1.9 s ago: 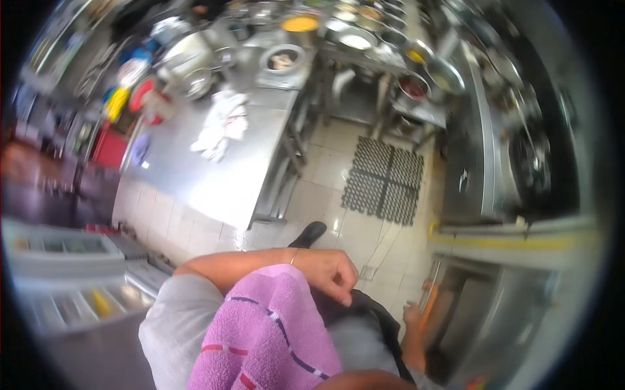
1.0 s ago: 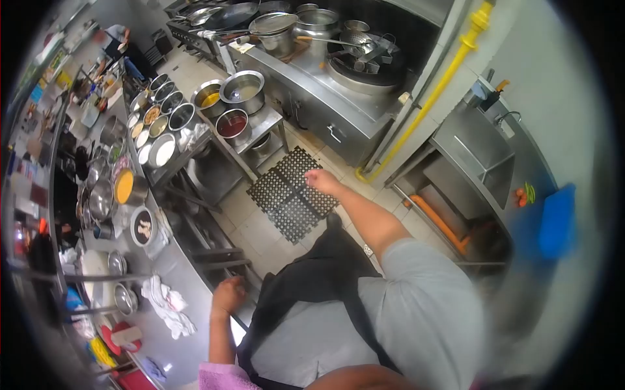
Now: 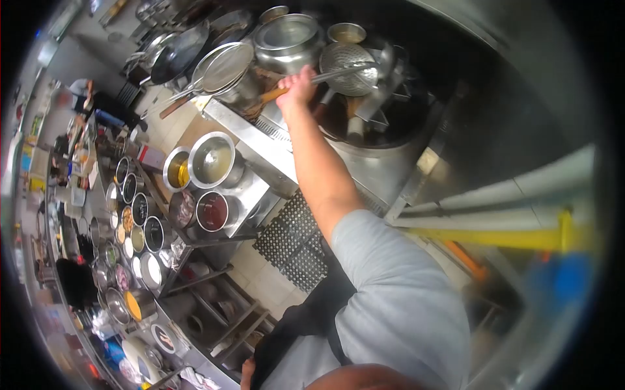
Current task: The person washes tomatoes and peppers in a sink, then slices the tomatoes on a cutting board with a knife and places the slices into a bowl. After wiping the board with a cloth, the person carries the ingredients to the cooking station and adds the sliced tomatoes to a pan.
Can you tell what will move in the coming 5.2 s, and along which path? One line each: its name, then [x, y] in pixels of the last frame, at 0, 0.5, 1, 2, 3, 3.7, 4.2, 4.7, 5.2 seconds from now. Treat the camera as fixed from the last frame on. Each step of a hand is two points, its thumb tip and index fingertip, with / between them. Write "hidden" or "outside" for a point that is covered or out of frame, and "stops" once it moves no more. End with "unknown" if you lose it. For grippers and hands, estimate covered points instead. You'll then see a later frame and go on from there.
long metal ladle: [337, 74] [322, 205] [433, 287] hidden hidden [443, 213] [434, 238] [437, 239] [426, 254]
orange-red tomato: hidden hidden hidden hidden hidden hidden [409, 228] [393, 238] [374, 248]
left hand: [253, 354]/[253, 352] [274, 354]/[272, 349] [337, 340]/[337, 336] [384, 272]/[389, 270] [383, 282]/[388, 280] [382, 274]/[387, 271] [393, 256]/[390, 253] [388, 252]/[386, 253] [378, 250]/[370, 249]
right hand: [308, 65]/[307, 70] [354, 273]/[360, 270] [442, 322]/[446, 319] [429, 224]/[428, 222] [446, 200]/[448, 200] [445, 223]/[441, 219] [445, 256]/[446, 250] [447, 267]/[448, 261] [445, 284]/[449, 287]

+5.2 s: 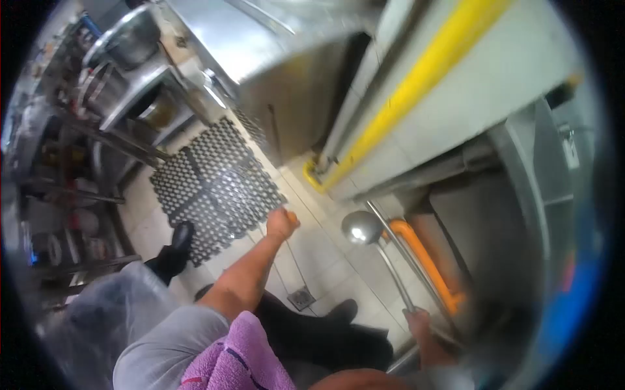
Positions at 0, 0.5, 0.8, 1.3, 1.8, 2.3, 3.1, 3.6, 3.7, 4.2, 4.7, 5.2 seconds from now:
orange-red tomato: [292, 217] [253, 324] [237, 371] [558, 333] [563, 178] [566, 168] [570, 163] [574, 175] [574, 175] [569, 176] [568, 185] [573, 179]
small red tomato: hidden hidden [569, 275] [569, 275] [569, 275] [568, 274] [574, 227] [573, 195] [573, 192] [574, 178] hidden hidden
oval red tomato: hidden hidden hidden [569, 280] [569, 280] [569, 280] [569, 280] [569, 280] [569, 280] [569, 280] [593, 212] hidden
left hand: [298, 224]/[286, 218] [263, 330]/[248, 314] [255, 382]/[237, 352] unknown
right hand: [403, 312]/[409, 318] [239, 310]/[257, 291] unknown

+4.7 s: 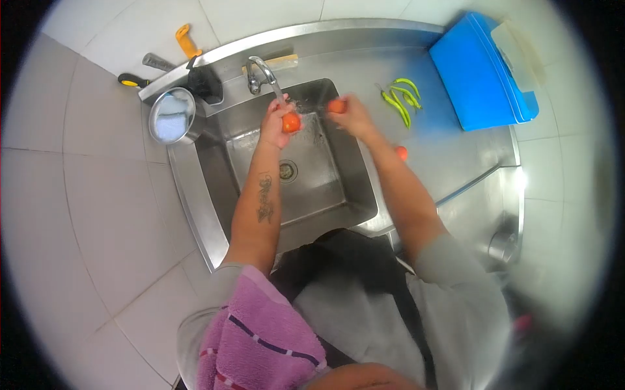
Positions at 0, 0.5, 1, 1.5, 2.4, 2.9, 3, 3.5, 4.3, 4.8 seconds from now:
orange-red tomato: [291, 123] [280, 133] [294, 130] [292, 131] [284, 120] [289, 130] [291, 131] [284, 132] [283, 141] [274, 149]
small red tomato: hidden hidden hidden [295, 116] [283, 105] hidden hidden hidden hidden hidden
oval red tomato: [336, 106] [274, 116] [293, 114] [282, 116] [269, 110] [277, 116] [279, 117] [271, 119] [274, 123] [259, 134]
large red tomato: [401, 153] [401, 153] [401, 153] [341, 125] [303, 99] [296, 109] [294, 111] [286, 114] [290, 121] [277, 131]
bunch of green peppers: [401, 99] [401, 99] [401, 99] [401, 99] [401, 99] [401, 99] [401, 99] [401, 99] [392, 103] [310, 105]
left hand: [275, 97]/[288, 99] [267, 101]/[281, 109] [291, 102]/[297, 104] [273, 105]/[290, 106] [258, 100]/[275, 94] [266, 110]/[284, 103] [268, 110]/[286, 103] [259, 116]/[281, 102] [262, 123]/[279, 114] [248, 133]/[267, 124]
right hand: [332, 115]/[341, 100] [279, 109]/[278, 108] [323, 122]/[323, 109] [330, 130]/[335, 122] [298, 101]/[305, 90] [293, 120]/[297, 100] [293, 120]/[296, 98] [320, 106]/[328, 84] [395, 117]/[400, 97] [309, 123]/[306, 116]

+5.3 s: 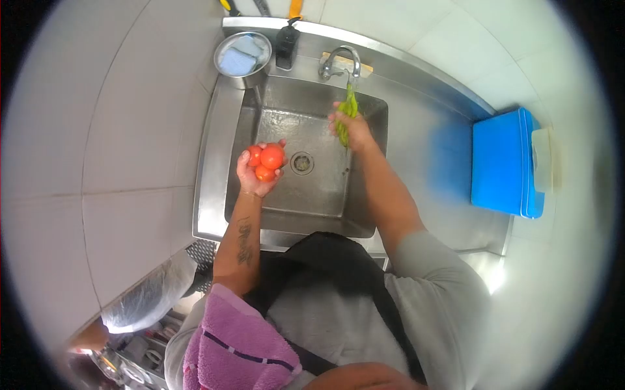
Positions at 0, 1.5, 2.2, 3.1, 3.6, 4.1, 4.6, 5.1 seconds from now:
orange-red tomato: [265, 173] [283, 240] [255, 350] outside outside outside outside outside
oval red tomato: [254, 156] hidden hidden outside outside outside outside outside
large red tomato: [272, 157] [278, 216] [247, 335] outside outside outside outside outside
bunch of green peppers: [347, 115] [343, 93] [301, 221] [197, 355] outside stops
left hand: [245, 151]/[264, 147] [260, 234]/[275, 218] [232, 368]/[236, 361] outside outside outside outside outside
right hand: [340, 109]/[337, 105] [356, 82]/[347, 74] [317, 212]/[313, 207] [202, 360]/[202, 357] outside outside outside outside

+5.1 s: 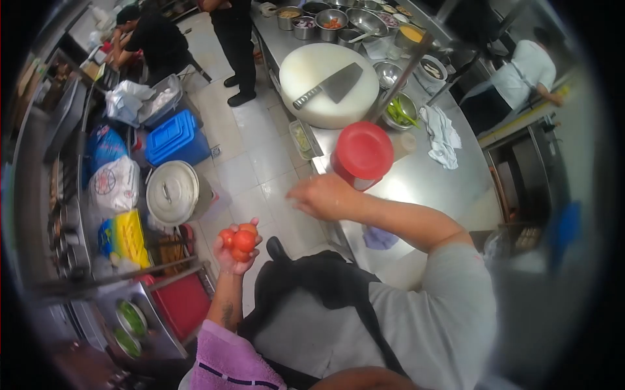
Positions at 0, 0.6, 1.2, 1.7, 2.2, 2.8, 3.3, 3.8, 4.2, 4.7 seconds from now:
orange-red tomato: [240, 253] [232, 136] [310, 74] [325, 72] stops
oval red tomato: [228, 238] [228, 117] [313, 47] [323, 48] [332, 49] stops
large red tomato: [244, 240] [244, 124] [300, 85] [336, 65] [340, 75] stops
bunch of green peppers: [399, 113] [399, 113] [399, 113] [399, 113] [399, 113] [399, 113] [405, 97] [363, 57] [329, 21] [290, 41]
steel cleaver: [332, 85] [332, 85] [332, 85] [348, 78] [353, 88] [347, 98] [350, 96] [349, 96] [346, 89] [346, 88]
steel bowl: [397, 111] [397, 111] [397, 111] [397, 111] [397, 111] [400, 112] [407, 99] [363, 56] [327, 20] [285, 39]
left hand: [218, 238]/[235, 228] [223, 108]/[239, 109] [317, 48]/[317, 51] [333, 60]/[343, 49] [316, 50]/[329, 45] [402, 89]/[400, 89] [401, 74]/[402, 75] [353, 38]/[353, 41] [315, 11]/[315, 13] [274, 35]/[271, 35]
right hand: [302, 204]/[296, 195] [198, 149]/[168, 122] [302, 73]/[312, 62] [322, 89]/[338, 89] [322, 104]/[342, 96] [315, 110]/[333, 106] [317, 115]/[338, 108] [319, 120]/[337, 106] [317, 110]/[336, 97] [320, 107]/[336, 97]

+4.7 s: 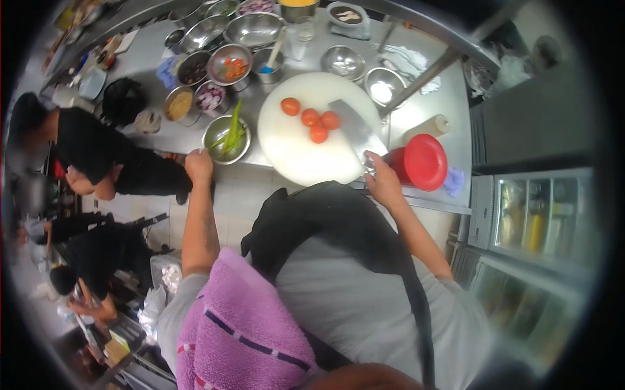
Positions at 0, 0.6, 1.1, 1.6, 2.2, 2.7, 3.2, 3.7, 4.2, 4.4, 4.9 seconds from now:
large red tomato: [330, 120] [330, 120] [330, 120] [330, 120] [351, 153] stops
bunch of green peppers: [230, 135] [243, 127] stops
steel cleaver: [355, 131] [363, 139] [368, 139] [396, 144] [383, 157] [378, 157] [374, 158] [371, 156] [363, 147] [367, 153] [360, 149]
shallow steel bowl: [343, 63] [347, 63] [354, 56] [342, 82] stops
left hand: [208, 147]/[204, 149] [332, 62]/[322, 60] [340, 45]/[337, 41] [338, 121]/[329, 108] [349, 163]/[357, 147] [352, 159]/[355, 144] [351, 155]/[354, 147] stops
right hand: [367, 175]/[369, 153] [373, 184]/[374, 160] [382, 180]/[380, 160] [400, 187]/[405, 170] [403, 195]/[404, 172] [404, 196]/[394, 162] [400, 197]/[391, 163] [408, 207]/[390, 169] [392, 182]/[376, 149] [403, 195]/[385, 158] [391, 182]/[372, 149]

